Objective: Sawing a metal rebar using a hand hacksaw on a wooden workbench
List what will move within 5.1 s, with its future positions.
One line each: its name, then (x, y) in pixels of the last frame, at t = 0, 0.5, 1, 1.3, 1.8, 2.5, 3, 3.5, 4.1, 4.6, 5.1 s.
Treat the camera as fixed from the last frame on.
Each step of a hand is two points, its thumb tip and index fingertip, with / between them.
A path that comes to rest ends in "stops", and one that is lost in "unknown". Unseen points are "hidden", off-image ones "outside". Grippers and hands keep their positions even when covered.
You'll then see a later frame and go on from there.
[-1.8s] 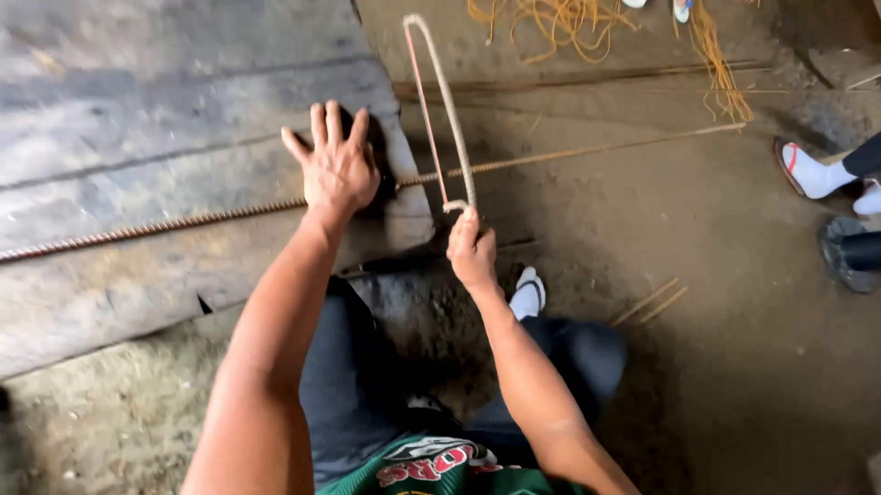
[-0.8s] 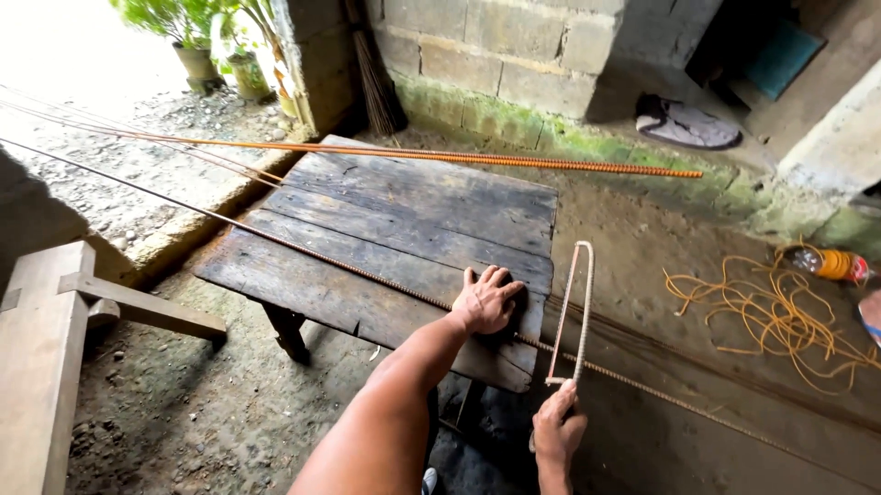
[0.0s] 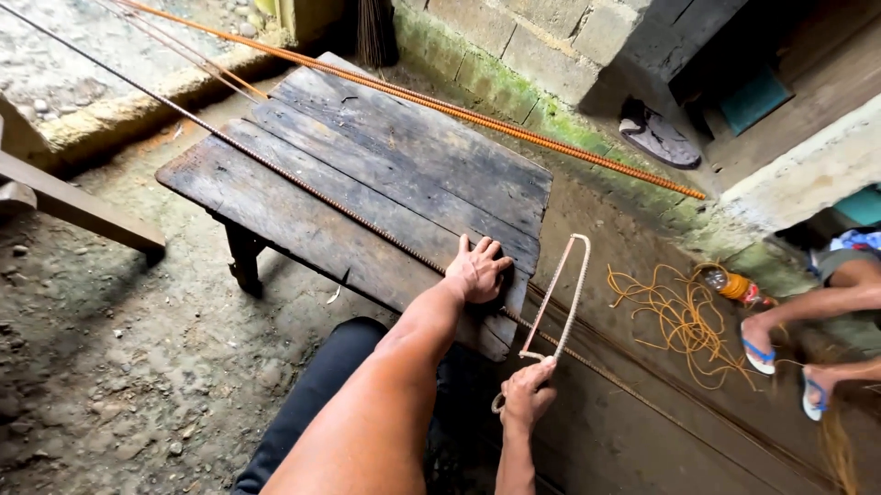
right hand: (539, 380)/(543, 362) (557, 381)/(536, 377) (549, 380)/(542, 359) (547, 378)/(538, 359) (546, 381)/(530, 373) (547, 377)/(527, 382) (546, 384)/(529, 381) (544, 377)/(523, 382) (543, 381)/(525, 378) (530, 391)/(517, 379) (551, 382)/(513, 393)

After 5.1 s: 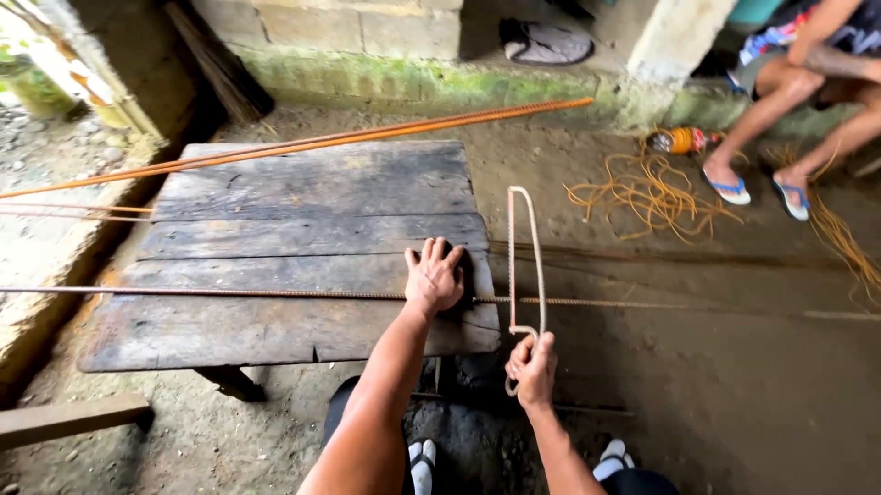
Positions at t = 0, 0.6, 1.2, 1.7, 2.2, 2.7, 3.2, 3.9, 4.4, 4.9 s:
hand hacksaw with bent metal frame: (524, 267) (532, 269) (525, 266) (512, 275) (523, 293) (517, 308) (528, 358) (543, 360) (528, 315) (538, 289)
left hand: (460, 272)/(460, 251) (457, 275)/(458, 252) (460, 276)/(457, 260) (450, 274)/(441, 259) (444, 273)/(435, 260) (445, 274)/(436, 262) (442, 273)/(437, 258) stops
right hand: (549, 333)/(522, 361) (549, 334)/(536, 356) (561, 334)/(552, 342) (527, 341)/(537, 328) (544, 377)/(531, 397) (535, 396)/(536, 411) (551, 474)/(547, 473) (553, 489)/(547, 489) (549, 427)/(541, 411) (572, 387)/(556, 365)

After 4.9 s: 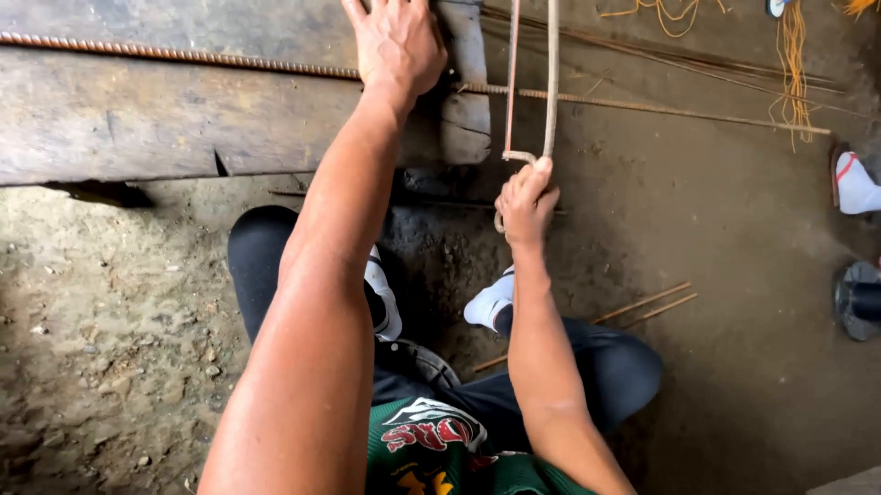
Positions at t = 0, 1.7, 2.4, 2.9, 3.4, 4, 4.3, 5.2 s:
hand hacksaw with bent metal frame: (533, 71) (534, 178) (526, 175) (525, 101) (530, 26) (527, 45) (509, 111) (535, 44)
left hand: (422, 34)/(424, 0) (423, 31)/(432, 16) (433, 26)/outside (423, 21)/outside (428, 25)/outside (433, 19)/outside (428, 16)/outside (422, 20)/outside
right hand: (547, 193)/(535, 169) (542, 301)/(535, 291) (528, 278)/(521, 298) (522, 237)/(511, 219) (536, 146)/(534, 115) (529, 156)/(494, 178) (515, 223)/(516, 213) (505, 149)/(481, 183)

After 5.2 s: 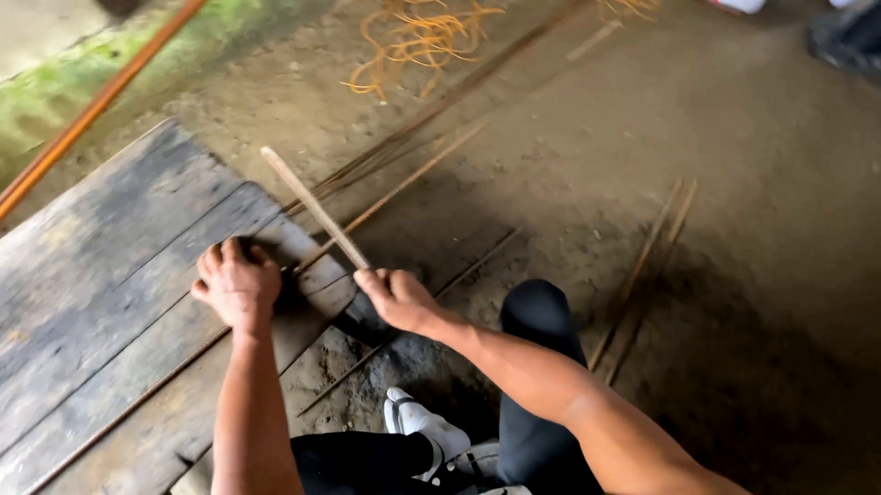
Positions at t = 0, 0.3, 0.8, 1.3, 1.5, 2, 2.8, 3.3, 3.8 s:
hand hacksaw with bent metal frame: (317, 210) (328, 213) (325, 216) (322, 208) (322, 208) (345, 217) (355, 192) (393, 240) (411, 269)
left hand: (259, 253)/(243, 249) (258, 253)/(241, 246) (255, 258)/(239, 253) (254, 256)/(236, 253) (255, 256)/(237, 252) (247, 258)/(230, 257) (260, 256)/(224, 244) (266, 262)/(238, 244) (259, 263)/(240, 247)
right hand: (359, 279)/(375, 307) (361, 285)/(382, 312) (371, 276)/(388, 308) (365, 276)/(385, 308) (368, 273)/(386, 304) (408, 278)/(402, 266) (433, 243)/(417, 229) (477, 301)/(469, 299) (493, 334)/(499, 359)

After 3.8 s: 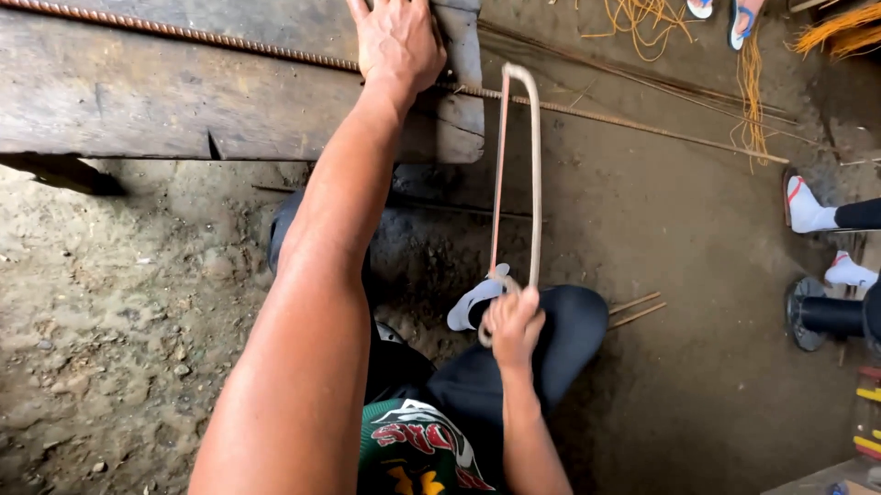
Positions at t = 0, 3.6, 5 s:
hand hacksaw with bent metal frame: (516, 182) (520, 179) (530, 82)
left hand: (424, 36)/outside (445, 23)/outside (420, 33)/outside
right hand: (531, 291)/(513, 311) (516, 288)/(509, 314) (547, 180)/(530, 187)

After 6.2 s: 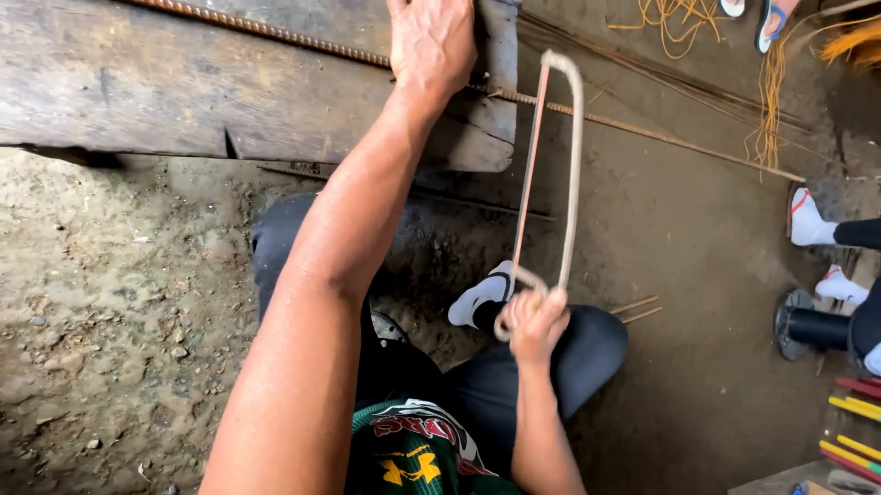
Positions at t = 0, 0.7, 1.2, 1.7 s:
hand hacksaw with bent metal frame: (551, 172) (552, 158) (545, 171) (570, 62)
left hand: (445, 27)/(465, 7) (449, 22)/outside (445, 23)/outside (444, 24)/outside
right hand: (553, 285)/(520, 278) (559, 276)/(536, 294) (546, 295)/(529, 307) (581, 172)/(547, 210)

